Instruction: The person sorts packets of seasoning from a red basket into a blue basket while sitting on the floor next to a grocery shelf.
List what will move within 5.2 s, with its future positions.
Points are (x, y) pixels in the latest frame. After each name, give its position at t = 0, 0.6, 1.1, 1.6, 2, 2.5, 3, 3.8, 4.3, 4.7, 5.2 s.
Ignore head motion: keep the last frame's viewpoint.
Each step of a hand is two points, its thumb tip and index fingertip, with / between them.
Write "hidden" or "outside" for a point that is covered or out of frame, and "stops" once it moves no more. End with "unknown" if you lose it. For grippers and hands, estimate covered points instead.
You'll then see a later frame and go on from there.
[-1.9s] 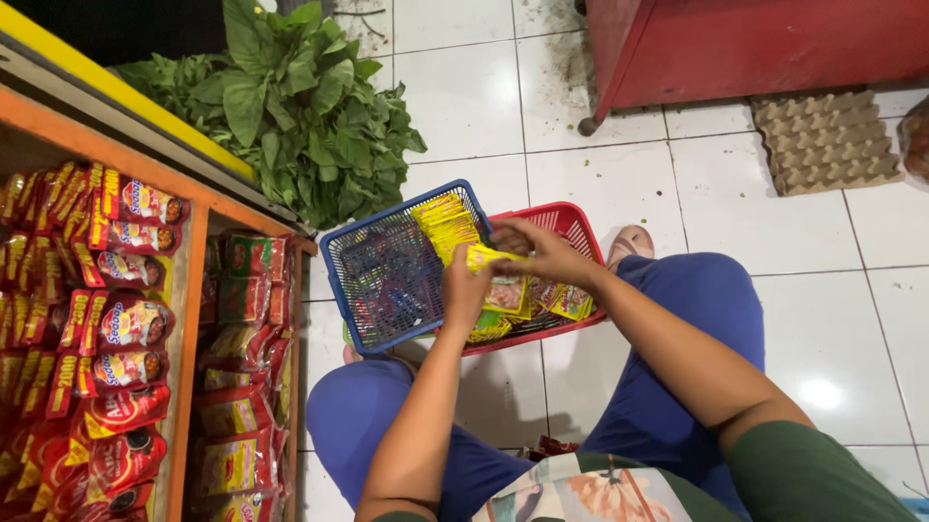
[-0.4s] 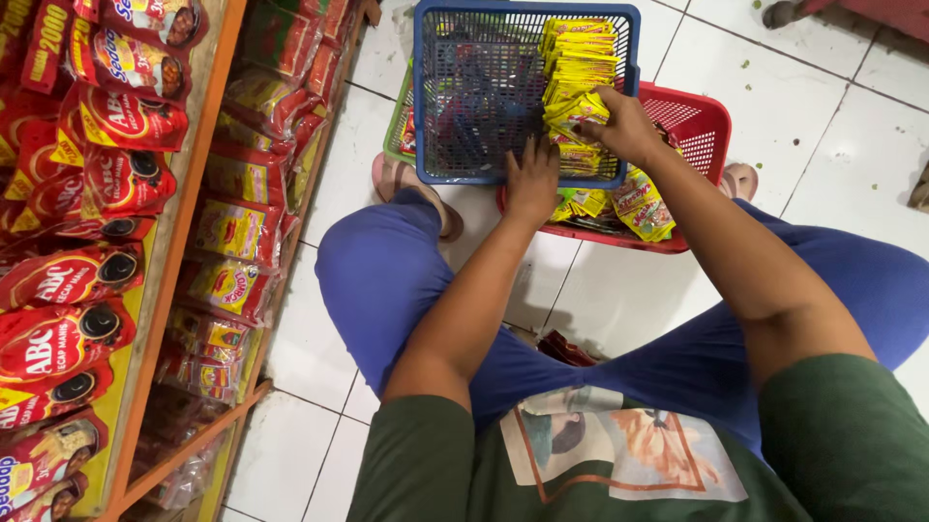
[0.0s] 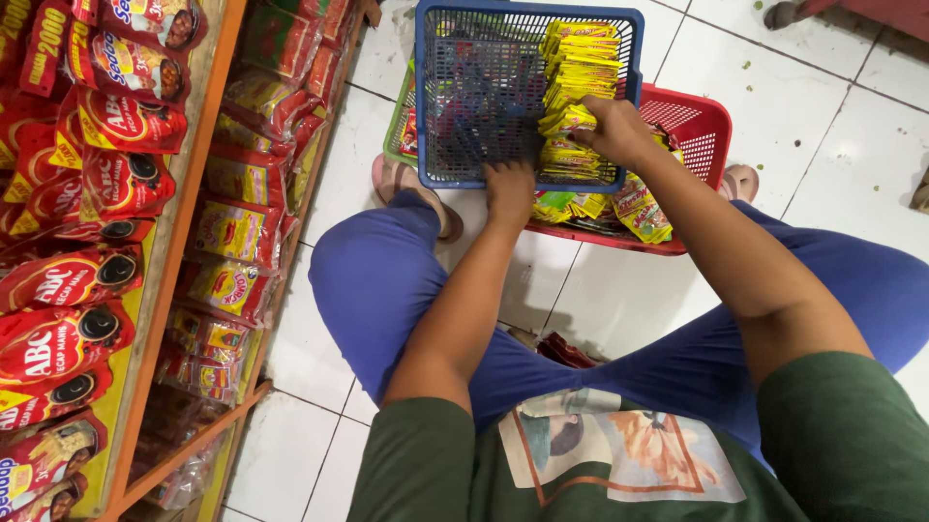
blue plastic basket: (528, 96) (512, 93) (513, 92) (513, 92) (500, 99) (507, 95) (511, 91) (490, 106) stops
bunch of yellow seasoning packets: hidden hidden hidden hidden hidden (645, 151) (653, 148) (694, 105) (631, 129) (617, 119) (628, 111)
left hand: (523, 177)/(522, 156) (503, 179)/(496, 175) (503, 178)/(499, 178) (505, 178)/(500, 180) (505, 185)/(506, 185) (511, 189)/(513, 186) (521, 197)/(520, 182) (541, 180)/(512, 166) (610, 150)/(606, 128) (606, 135)/(610, 116) (601, 140)/(600, 113)
right hand: (571, 135)/(577, 104) (544, 156)/(559, 100) (518, 169)/(521, 138) (523, 183)/(520, 133) (651, 105)/(665, 69) (629, 188)/(650, 141) (637, 191)/(635, 176) (699, 125)/(698, 110) (637, 156)/(629, 140) (628, 144)/(629, 120) (688, 97)/(685, 95)

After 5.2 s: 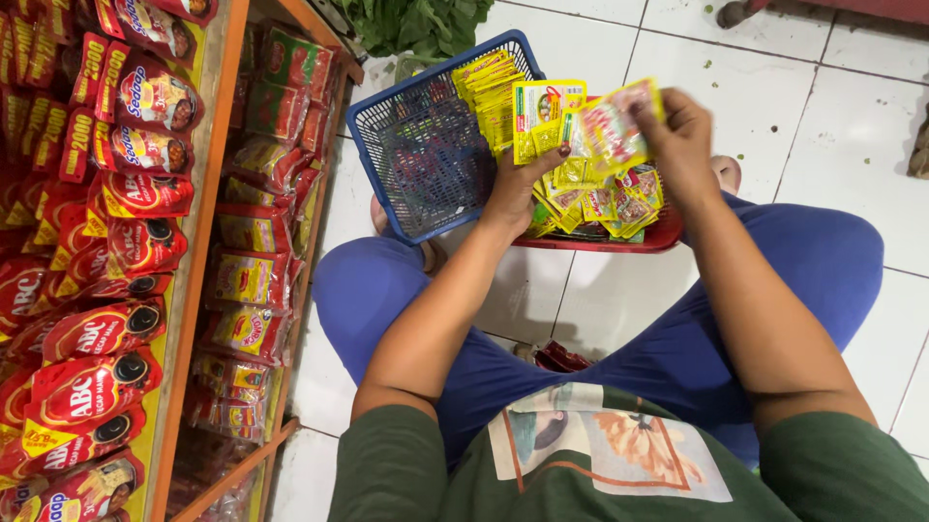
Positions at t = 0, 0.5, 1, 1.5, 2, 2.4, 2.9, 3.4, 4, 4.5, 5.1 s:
bunch of yellow seasoning packets: (584, 128) (584, 137) (604, 138) (598, 151) (561, 136) (591, 136) (598, 142) (590, 147) (586, 144) (588, 129) (541, 124)
left hand: (562, 156)/(559, 132) (560, 160)/(557, 137) (567, 164)/(568, 149) (546, 145)/(583, 148) (528, 132)/(530, 108) (534, 138)/(554, 127) (558, 149)/(567, 144) (544, 148)/(557, 132) (573, 143)/(572, 132) (559, 150)/(568, 123) (545, 137)/(536, 116)
right hand: (635, 108)/(634, 107) (618, 143)/(615, 124) (652, 135)/(652, 112) (630, 165)/(627, 142) (625, 161)/(609, 139) (635, 130)/(632, 115) (627, 120)/(629, 105) (610, 143)/(612, 124) (607, 144)/(602, 114) (610, 135)/(616, 125) (599, 193)/(605, 157)

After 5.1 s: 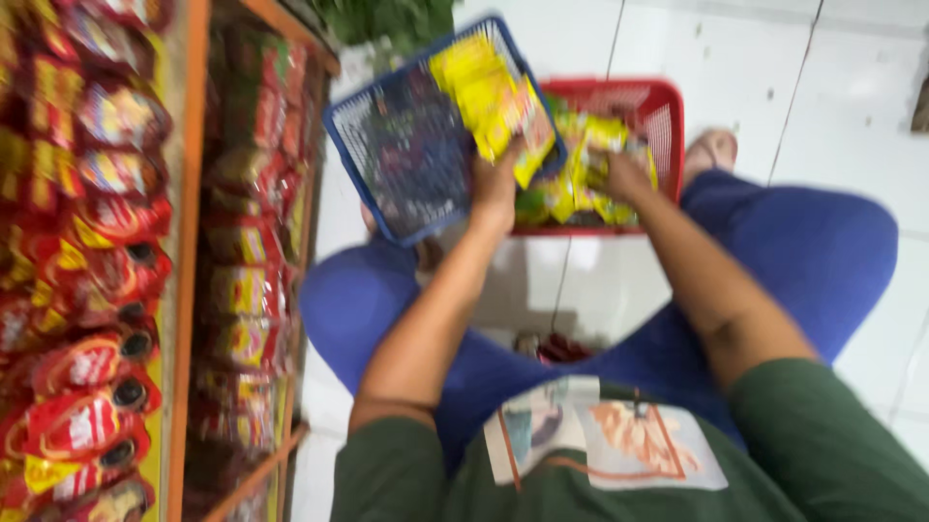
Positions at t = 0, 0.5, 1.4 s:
blue plastic basket: (443, 130) (443, 130) (579, 268)
bunch of yellow seasoning packets: (515, 128) (517, 158) (549, 172)
left hand: (520, 141)/(510, 119) (520, 162)/(518, 145) (555, 175)/(528, 146)
right hand: (585, 188)/(588, 150) (583, 199)/(601, 154) (669, 184)/(660, 179)

